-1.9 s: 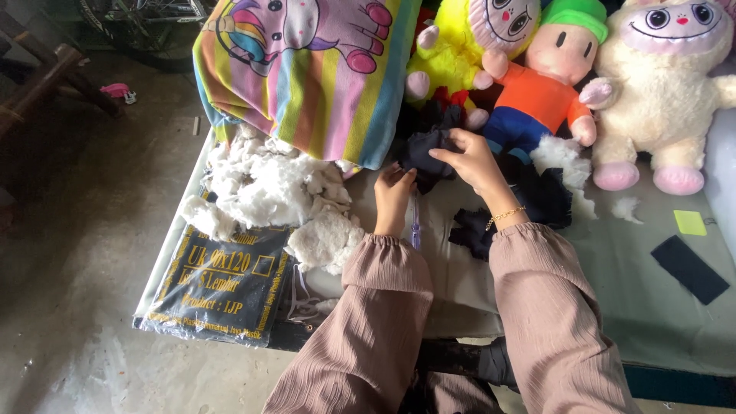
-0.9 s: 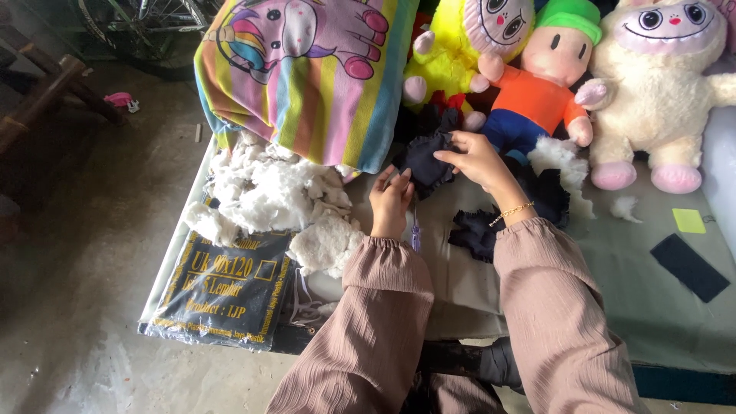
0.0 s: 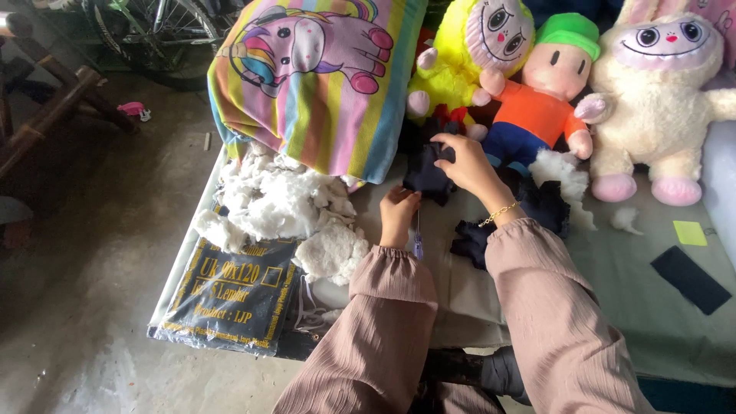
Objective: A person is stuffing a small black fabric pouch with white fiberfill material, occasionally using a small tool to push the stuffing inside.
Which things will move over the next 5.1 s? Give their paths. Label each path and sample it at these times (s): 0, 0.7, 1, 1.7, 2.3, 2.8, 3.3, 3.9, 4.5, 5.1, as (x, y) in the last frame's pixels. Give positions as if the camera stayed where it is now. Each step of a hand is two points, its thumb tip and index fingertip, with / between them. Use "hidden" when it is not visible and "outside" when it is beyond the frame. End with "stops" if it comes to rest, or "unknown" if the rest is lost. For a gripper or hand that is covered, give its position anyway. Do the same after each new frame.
black stuffed fabric pouch: hidden (519, 265) (487, 212) (468, 202) (475, 203) (477, 190) (451, 166) (394, 173) (388, 172) (389, 170)
black stuffed fabric pouch: (471, 243) (471, 243) (471, 243) (471, 243) (471, 243) (471, 243) (471, 243) (467, 226) stops
left hand: (421, 190)/(405, 185) (420, 195)/(400, 182) (456, 188)/(455, 182) (452, 187)/(449, 185) (474, 205)/(464, 183) (468, 198)/(457, 184) (446, 185)/(435, 171) (384, 184)/(376, 177) (384, 188)/(375, 185) (386, 176)/(370, 182)
right hand: (435, 160)/(431, 135) (478, 254)/(482, 221) (474, 204)/(492, 201) (487, 204)/(486, 189) (499, 199)/(500, 199) (501, 195)/(501, 187) (474, 205)/(481, 193) (457, 215)/(470, 221) (463, 217)/(481, 233) (464, 216)/(480, 231)

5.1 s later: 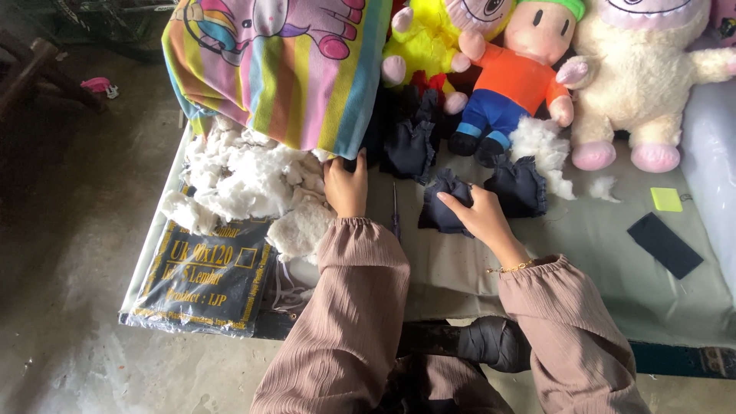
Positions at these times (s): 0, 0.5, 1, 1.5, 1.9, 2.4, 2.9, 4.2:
black stuffed fabric pouch: (445, 204) (452, 190) (460, 182) (459, 181) (455, 206) (458, 211) (450, 213) (450, 219)
black stuffed fabric pouch: (516, 187) (516, 187) (516, 187) (520, 188) (507, 181) (535, 177) (516, 181) (453, 168)
left hand: (363, 153)/(347, 161) (431, 162)/(420, 168) (454, 194)/(445, 170) (443, 186)/(435, 169) (449, 202)/(437, 183) (446, 212)/(450, 182) (448, 198)/(448, 189) (452, 169)/(438, 167)
right hand: (443, 193)/(459, 208) (466, 176)/(461, 169) (471, 172)/(479, 166) (508, 188)/(537, 160) (531, 165)/(532, 187) (559, 156)/(570, 181) (534, 161)/(536, 164) (486, 179)/(483, 164)

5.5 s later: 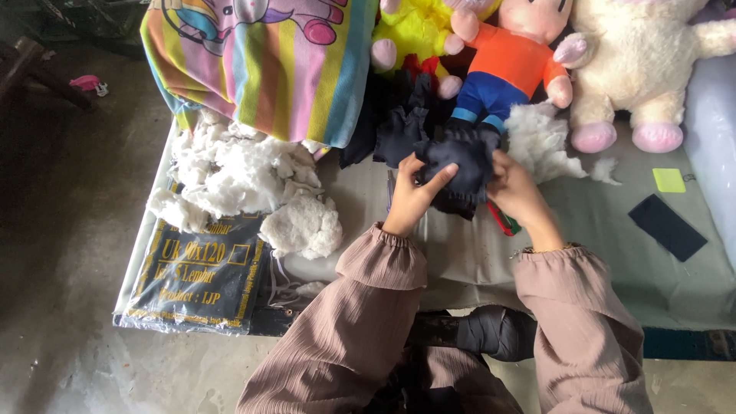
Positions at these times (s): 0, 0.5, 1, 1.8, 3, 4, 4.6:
black stuffed fabric pouch: (459, 200) (476, 170) (492, 156) (459, 181) (447, 184) (433, 164) (441, 171)
black stuffed fabric pouch: (455, 168) (440, 179) (372, 149) (366, 158) stops
left hand: (457, 166)/(444, 158) (458, 172)/(447, 157) (365, 160)/(363, 147) (463, 178)/(434, 149) (454, 179)/(438, 163) (432, 156)/(410, 139) (443, 162)/(428, 144)
right hand: (481, 185)/(473, 155) (476, 154)/(478, 150) (498, 143)/(505, 145) (466, 170)/(473, 160) (458, 196)/(453, 179) (469, 194)/(473, 178) (457, 177)/(450, 164)

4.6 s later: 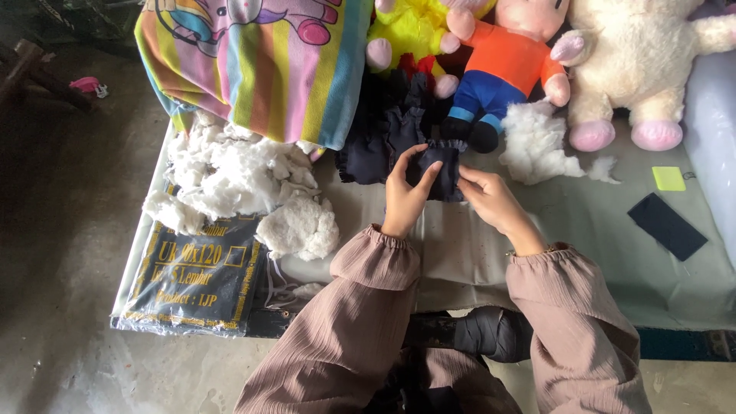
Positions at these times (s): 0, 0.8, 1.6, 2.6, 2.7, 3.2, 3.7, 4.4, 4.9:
black stuffed fabric pouch: (438, 170) (455, 174) (449, 170) (426, 174) (424, 174) (435, 180) (438, 168) (467, 174) (462, 181)
left hand: (440, 161)/(425, 142) (441, 161)/(443, 153) (416, 160)/(422, 151) (393, 148)/(400, 140) (392, 149)/(399, 141) (406, 150)/(410, 141) (408, 149)/(411, 140) (445, 165)/(442, 162) (439, 165)/(437, 167)
right hand: (455, 175)/(448, 163) (458, 171)/(456, 160) (473, 168)/(471, 155) (474, 169)/(464, 168) (465, 179)/(454, 174) (464, 172)/(456, 171) (469, 167)/(457, 156) (491, 173)/(486, 161) (475, 176)/(467, 169)

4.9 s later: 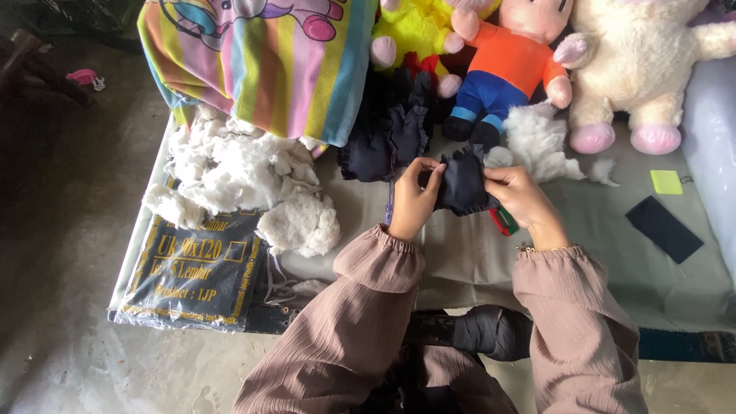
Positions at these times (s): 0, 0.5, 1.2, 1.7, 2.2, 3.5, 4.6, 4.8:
black stuffed fabric pouch: (463, 182) (465, 179) (477, 176) (466, 177) (474, 168) (462, 172) (464, 162) (463, 160)
left hand: (441, 164)/(439, 167) (451, 175)/(449, 183) (463, 175)/(462, 173) (452, 163)/(450, 161) (470, 162)/(468, 165) (443, 157)/(447, 151) (433, 158)/(441, 132) (424, 155)/(426, 128)
right hand: (476, 177)/(469, 169) (478, 166)/(474, 175) (480, 171)/(478, 170) (476, 176)/(474, 177) (488, 169)/(477, 169) (464, 184)/(454, 180) (471, 176)/(469, 179) (471, 164)/(470, 161)

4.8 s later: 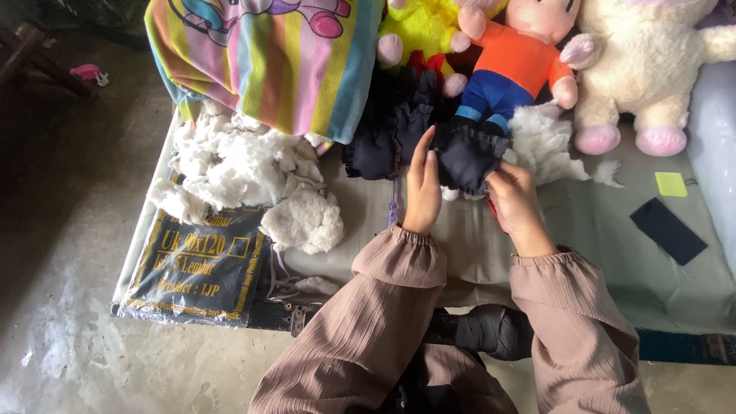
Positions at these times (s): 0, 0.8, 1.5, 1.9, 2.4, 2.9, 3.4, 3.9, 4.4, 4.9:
black stuffed fabric pouch: (468, 159) (417, 139) (417, 138) (450, 167) (463, 207) stops
small tuft of white fiberfill: hidden (475, 172) (498, 164) (500, 156) (501, 155) (483, 159) (475, 162) (471, 162) (468, 164) (473, 161)
left hand: (429, 153)/(431, 126) (407, 146)/(404, 146) (407, 161)/(402, 156) (431, 168)/(436, 166) (460, 170)/(455, 156) (456, 166)/(464, 161) (464, 161)/(463, 159) (476, 166)/(468, 159) (461, 160)/(455, 154) (457, 159)/(455, 153)
right hand: (476, 163)/(475, 160) (477, 176)/(480, 150) (440, 194)/(434, 191) (514, 154)/(517, 143) (501, 156)/(507, 148) (486, 167)/(485, 145) (487, 161)/(491, 156) (474, 169)/(481, 145) (474, 167)/(477, 154) (469, 171)/(479, 147)

